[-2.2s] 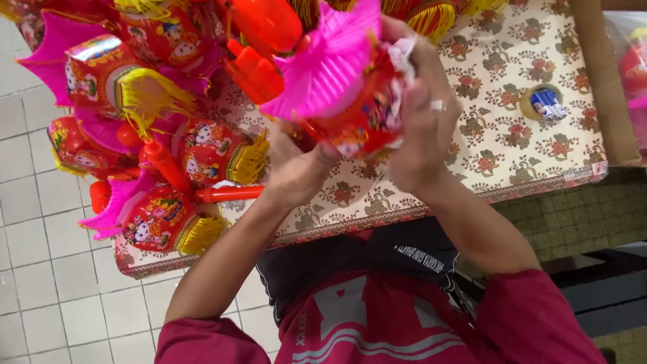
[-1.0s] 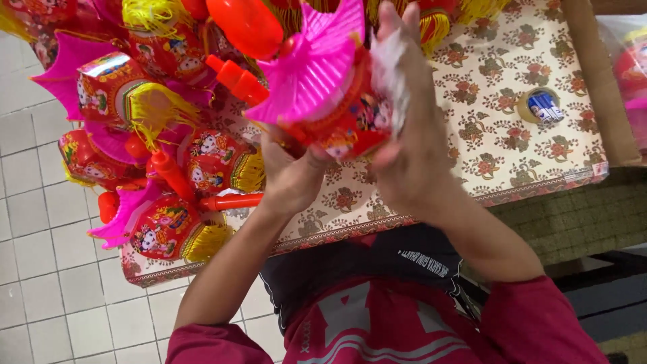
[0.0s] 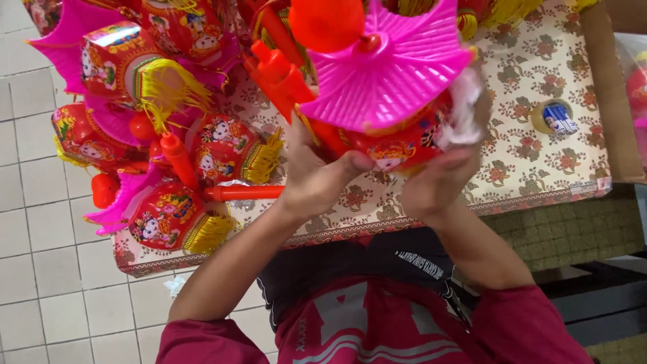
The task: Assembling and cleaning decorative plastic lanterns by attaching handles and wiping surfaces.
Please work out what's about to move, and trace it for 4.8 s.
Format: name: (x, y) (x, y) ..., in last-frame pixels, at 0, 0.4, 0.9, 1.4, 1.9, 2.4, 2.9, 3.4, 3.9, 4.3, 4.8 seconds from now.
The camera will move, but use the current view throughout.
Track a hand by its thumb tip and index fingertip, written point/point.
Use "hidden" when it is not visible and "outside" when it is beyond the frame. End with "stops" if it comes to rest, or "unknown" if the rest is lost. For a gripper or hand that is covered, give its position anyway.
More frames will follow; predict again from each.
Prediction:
red lantern with pink roof and handle: (389, 101) (359, 92) (366, 105) (365, 78) (344, 92) (346, 76) (349, 77) (350, 93) (326, 71) (356, 81) (316, 80)
white wiping cloth: (463, 109) (409, 131) (438, 140) (443, 28) (420, 96) (425, 47) (434, 86) (418, 91) (375, 108) (418, 47) (411, 73)
left hand: (373, 159)/(342, 116) (345, 147)/(331, 79) (337, 136)/(333, 131) (349, 111)/(333, 79) (340, 142)/(316, 78) (348, 109)/(316, 83) (331, 128)/(286, 75) (339, 146)/(313, 96) (338, 117)/(282, 70) (331, 128)/(312, 76) (265, 111)/(277, 67)
right hand: (373, 145)/(440, 123) (418, 148)/(451, 76) (505, 154)/(459, 52) (463, 35)/outside (441, 106)/(402, 27) (435, 63)/outside (438, 93)/(433, 90) (431, 132)/(417, 62) (391, 93)/(371, 93) (435, 93)/(408, 27) (425, 86)/(402, 78)

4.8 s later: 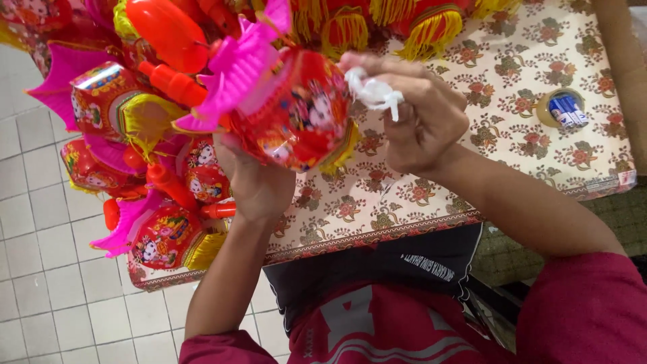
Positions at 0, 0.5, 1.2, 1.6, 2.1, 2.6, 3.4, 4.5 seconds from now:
red lantern with pink roof and handle: (283, 104) (289, 113) (306, 112) (277, 107) (254, 101) (301, 112) (465, 180) outside
white wiping cloth: (374, 91) (354, 84) (349, 70) (358, 78) (367, 80) hidden hidden (372, 116)
left hand: (232, 142)/(244, 95) (253, 138)/(258, 87) (283, 157)/(258, 82) (267, 147)/(227, 89) (251, 133)/(196, 78) (291, 122)/(233, 68) (413, 153)/(362, 73) outside
right hand: (387, 105)/(369, 95) (378, 123)/(376, 90) (376, 110)/(353, 61) (375, 79)/(361, 89) (344, 78)/(339, 78) (363, 106)/(349, 45) (451, 160)/(481, 108) outside

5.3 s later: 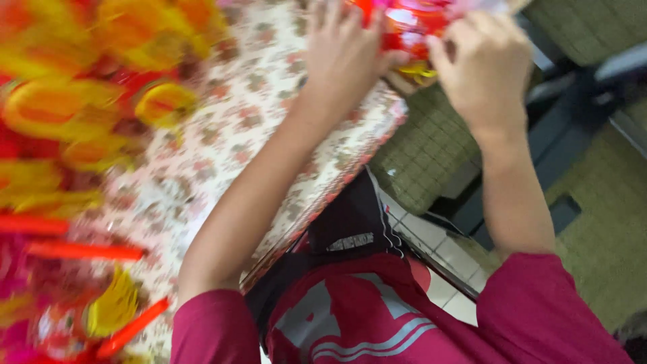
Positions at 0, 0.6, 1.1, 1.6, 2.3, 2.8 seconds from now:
red lantern with pink roof and handle: (412, 25) (327, 152) hidden hidden hidden hidden
round red lantern with pink roof: (63, 329) (63, 329) (63, 329) (62, 318) (67, 307) (55, 289)
left hand: (408, 57)/(377, 12) (210, 214)/(139, 172) outside (54, 342)/(1, 362) (89, 319)/(18, 346) (53, 347)/outside
right hand: (431, 36)/(446, 44) (175, 191)/(186, 183) (78, 323)/(11, 307) (94, 324)/(36, 314) (99, 313)/(32, 303) (76, 280)/(28, 261)

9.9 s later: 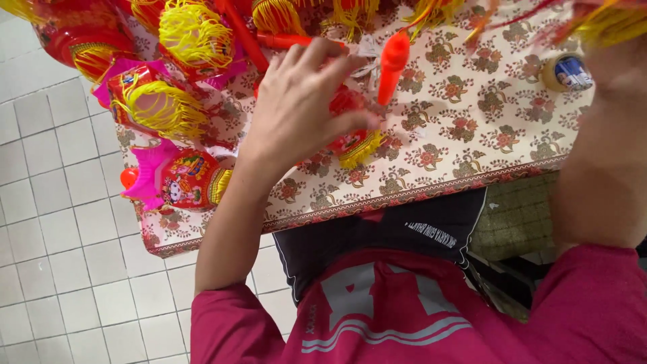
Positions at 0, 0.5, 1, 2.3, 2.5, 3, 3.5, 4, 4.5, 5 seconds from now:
round red lantern with pink roof: (346, 119) (303, 99) stops
angular red lantern with pink roof: hidden hidden (586, 7) (480, 59) stops
red tubular battery handle: hidden hidden (303, 51) (341, 76) (343, 82) (339, 95) (331, 95) (342, 78) (333, 76) (323, 90)
left hand: (388, 128)/(364, 58) (313, 124)/(348, 59) (307, 76)/(309, 11) (342, 90)/(331, 61) (346, 95)/(336, 59) (357, 91)/(330, 82) (372, 146)/(321, 72) (351, 91)/(336, 45) (339, 79)/(326, 78) (343, 96)/(326, 56)

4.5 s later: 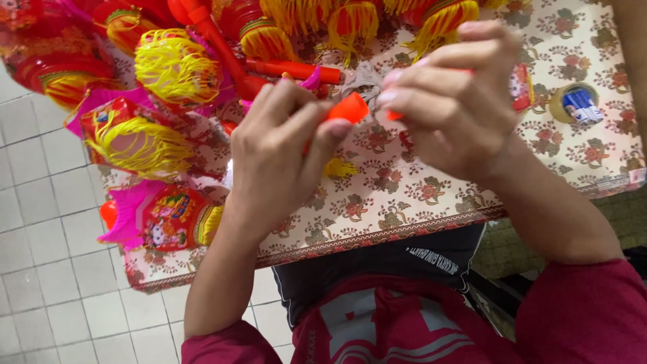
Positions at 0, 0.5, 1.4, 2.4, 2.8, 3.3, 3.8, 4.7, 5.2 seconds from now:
red tubular battery handle: (339, 116) (328, 139) (414, 181) (421, 179) (422, 182) (428, 181) (426, 183) (408, 180) (378, 146)
blue and white battery: (577, 106) (577, 106) (590, 106) (448, 191) hidden hidden hidden hidden hidden
blue and white battery: (586, 103) (586, 103) (586, 103) (586, 103) (578, 102) (631, 81) (453, 192) (403, 183) (385, 130)
left hand: (346, 123)/(330, 115) (351, 144)/(332, 104) (415, 195)/(419, 161) (426, 191)/(428, 160) (416, 188)/(429, 159) (427, 189)/(436, 162) (429, 191)/(435, 162) (410, 182)/(410, 160) (384, 167)/(393, 118)
right hand: (385, 96)/(384, 99) (339, 124)/(351, 86) (578, 123)/(592, 112) (436, 197)/(444, 190) (582, 106)/(588, 101) outside (487, 208)/(485, 185) (548, 114)/(574, 66) (482, 126)/(485, 97)

